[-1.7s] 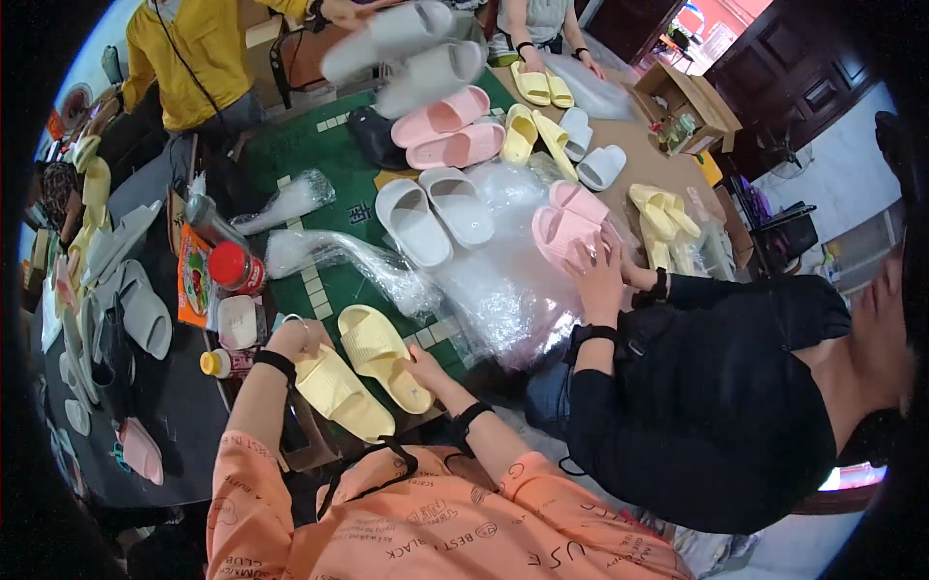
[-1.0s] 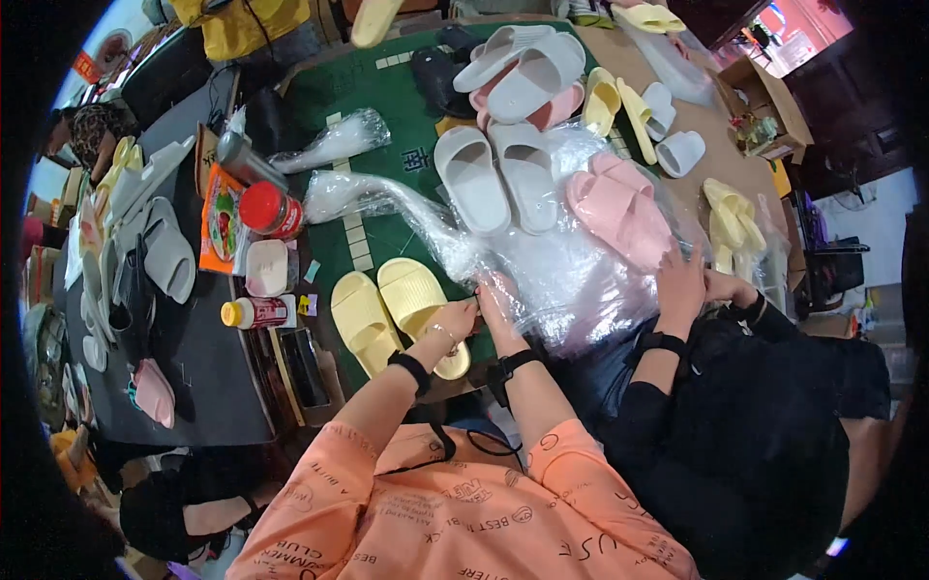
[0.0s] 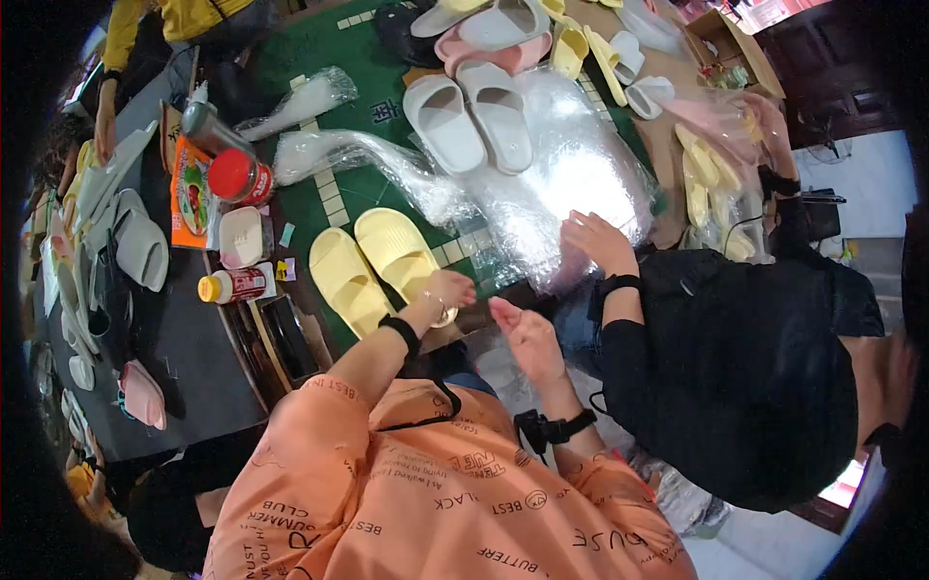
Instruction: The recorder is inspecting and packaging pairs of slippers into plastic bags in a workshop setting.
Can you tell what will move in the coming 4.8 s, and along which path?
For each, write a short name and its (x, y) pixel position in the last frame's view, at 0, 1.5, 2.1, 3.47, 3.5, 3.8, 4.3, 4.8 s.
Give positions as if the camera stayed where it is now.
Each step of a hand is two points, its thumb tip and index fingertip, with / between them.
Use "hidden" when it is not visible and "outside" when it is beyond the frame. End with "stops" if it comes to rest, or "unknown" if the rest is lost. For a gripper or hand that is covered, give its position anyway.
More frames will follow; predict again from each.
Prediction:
yellow slipper: (348, 281) (354, 285) (356, 289) (377, 319) stops
yellow slipper: (401, 258) (401, 258) (401, 258) (405, 266) (405, 263) (431, 287) stops
thin clear plastic tie: (482, 294) (345, 276) (379, 282) hidden hidden (401, 233) (384, 236) (386, 227)
left hand: (467, 288)/(472, 284) (350, 245)/(351, 253) (351, 247)/(349, 245) (377, 239)/(373, 249) (375, 240)/(371, 246) (395, 237)/(397, 235) (353, 211)/(370, 203) (382, 231)/(380, 217)
right hand: (523, 325)/(521, 335) (358, 297)/(348, 284) (410, 323)/(405, 315) (411, 305)/(407, 300) (412, 299)/(409, 295) (403, 241)/(399, 231) (395, 250)/(390, 241) (391, 256)/(386, 252)

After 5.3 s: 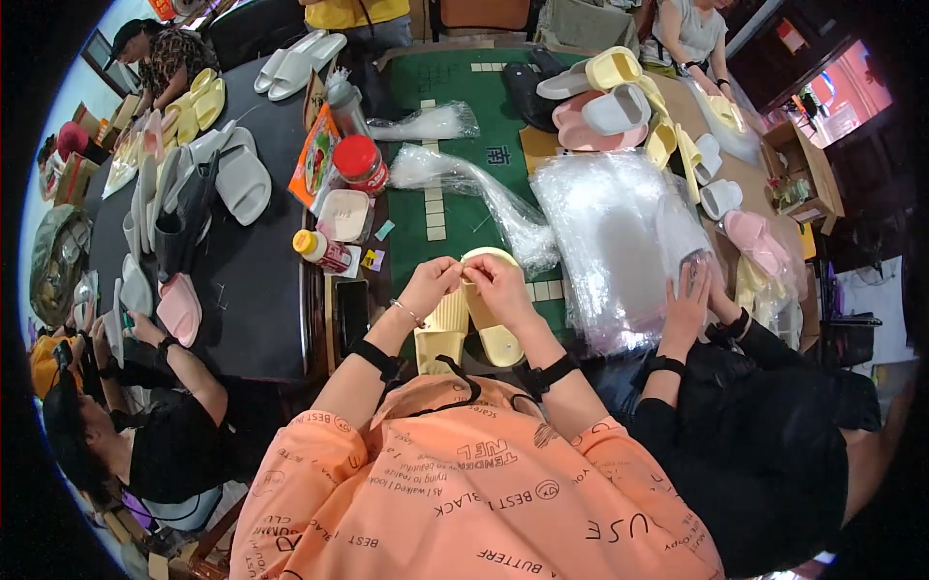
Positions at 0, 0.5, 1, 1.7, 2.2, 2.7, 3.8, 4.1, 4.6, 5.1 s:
yellow slipper: (441, 325) (441, 325) (441, 325) (441, 325) (440, 332) (409, 329) (677, 215) stops
yellow slipper: (493, 316) (493, 316) (493, 316) (493, 316) (484, 293) (456, 289) (671, 229) stops
black slipper: (196, 200) (196, 200) (196, 200) (196, 200) (196, 200) (175, 213) (394, 217) (503, 228) (537, 231) (453, 263)
black slipper: (174, 242) (174, 242) (174, 242) (174, 242) (174, 242) (159, 248) (366, 315) (466, 338) (439, 303) (461, 353)
left hand: (461, 266)/(466, 277) (443, 260)/(452, 262) (445, 266)/(453, 267) (448, 264)/(453, 264) (419, 249)/(417, 235) (193, 227)/(207, 228) (346, 239)/(344, 224) (444, 280)/(433, 244) (398, 314)/(402, 277) (395, 241)/(403, 228)
right hand: (471, 272)/(472, 269) (460, 272)/(463, 271) (458, 275)/(461, 275) (479, 274)/(480, 273) (463, 347)/(463, 327) (463, 349)/(466, 331) (527, 183)/(532, 172) (482, 266)/(501, 233) (526, 253)/(548, 245) (502, 329)/(480, 309)

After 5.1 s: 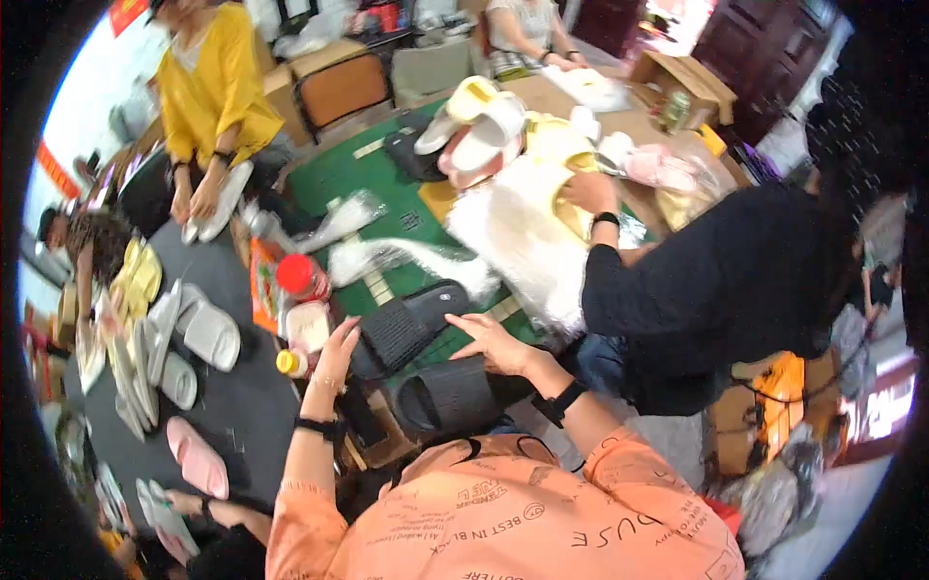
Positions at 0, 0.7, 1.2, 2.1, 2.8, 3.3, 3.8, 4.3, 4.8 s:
black slipper: (411, 326) (445, 334) (446, 340) stops
black slipper: (457, 396) (402, 376) (402, 369) (402, 353) stops
thin clear plastic tie: hidden hidden hidden (476, 313) (500, 347) (500, 320) (499, 320) (479, 334) (468, 323)
left hand: (357, 333)/(358, 320) (395, 375)/(366, 366) (404, 365)/(363, 359) (472, 310)/(482, 319) (474, 307)/(479, 303) (494, 314)/(501, 323) (489, 330)/(496, 340) (471, 337)/(470, 339) (459, 323)/(473, 322)
right hand: (479, 359)/(452, 352) (424, 387)/(426, 354) (444, 374)/(439, 362) (478, 309)/(484, 315) (540, 412)/(544, 414) (508, 328)/(510, 331) (513, 312)/(507, 320) (501, 317)/(500, 327) (478, 323)/(462, 328)

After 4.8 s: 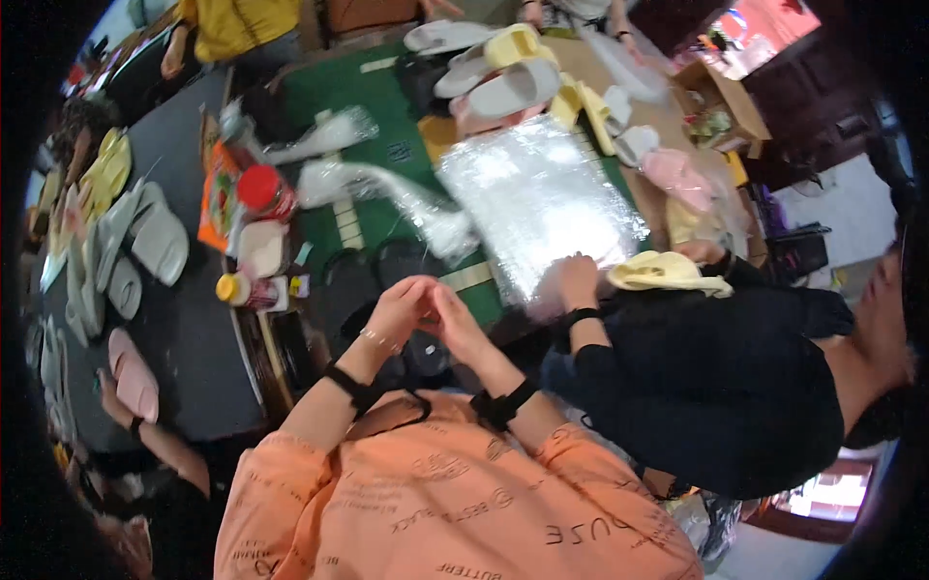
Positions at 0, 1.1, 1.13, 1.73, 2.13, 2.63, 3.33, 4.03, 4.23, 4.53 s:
black slipper: (412, 297) (412, 297) (412, 297) (412, 297) (407, 292) (405, 290) (404, 286) (397, 284) stops
black slipper: (351, 302) (353, 307) (356, 306) (366, 328) stops
thin clear plastic tie: (431, 286) (353, 297) (356, 296) (393, 301) (387, 254) (387, 250) hidden hidden hidden hidden
left hand: (421, 282)/(436, 285) (354, 269)/(351, 273) (352, 267)/(351, 270) (383, 255)/(385, 259) (383, 258)/(386, 263) (385, 257)/(389, 261) (384, 251)/(386, 255) (363, 255)/(365, 255) (379, 252)/(382, 249) (391, 251)/(397, 247)
right hand: (441, 289)/(423, 289) (349, 322)/(347, 328) (354, 324)/(352, 331) (417, 344)/(414, 336) (394, 317)/(400, 318) (393, 320)/(398, 316) (421, 321)/(408, 313) (418, 308)/(413, 304) (425, 313)/(423, 310) (412, 310)/(415, 312)

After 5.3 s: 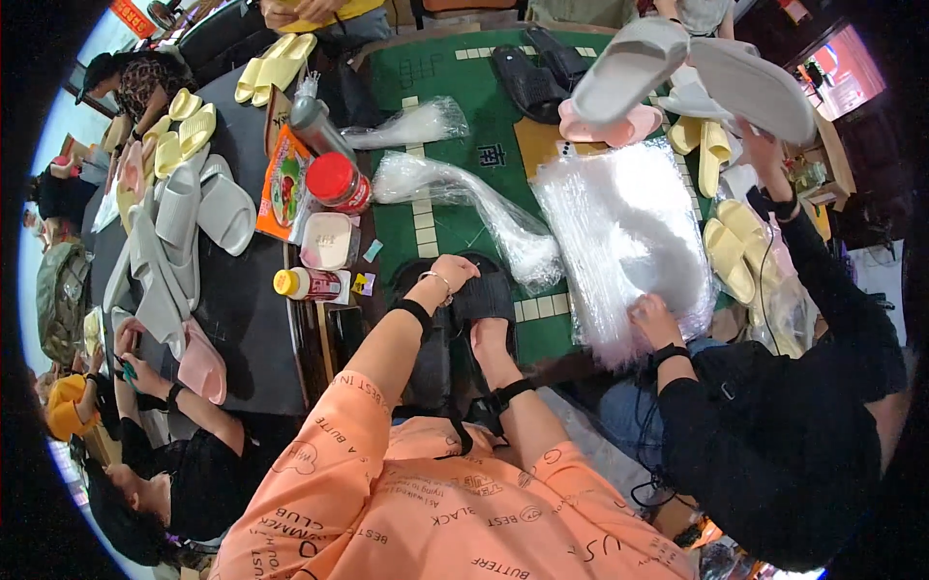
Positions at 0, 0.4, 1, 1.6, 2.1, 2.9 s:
black slipper: (485, 302) (490, 300) (470, 368) stops
thin clear plastic tie: (476, 264) (486, 263) (485, 271) (460, 273) (465, 280) (449, 290)
left hand: (473, 268)/(476, 272) (484, 273)/(487, 274) (483, 273)/(490, 272) (452, 274)/(458, 271) (456, 284)/(462, 279) (445, 296)/(449, 290)
right hand: (479, 305)/(478, 299) (491, 295)/(488, 291) (481, 287)/(482, 270) (470, 291)/(469, 290) (468, 292)/(470, 293) (456, 301)/(457, 297)

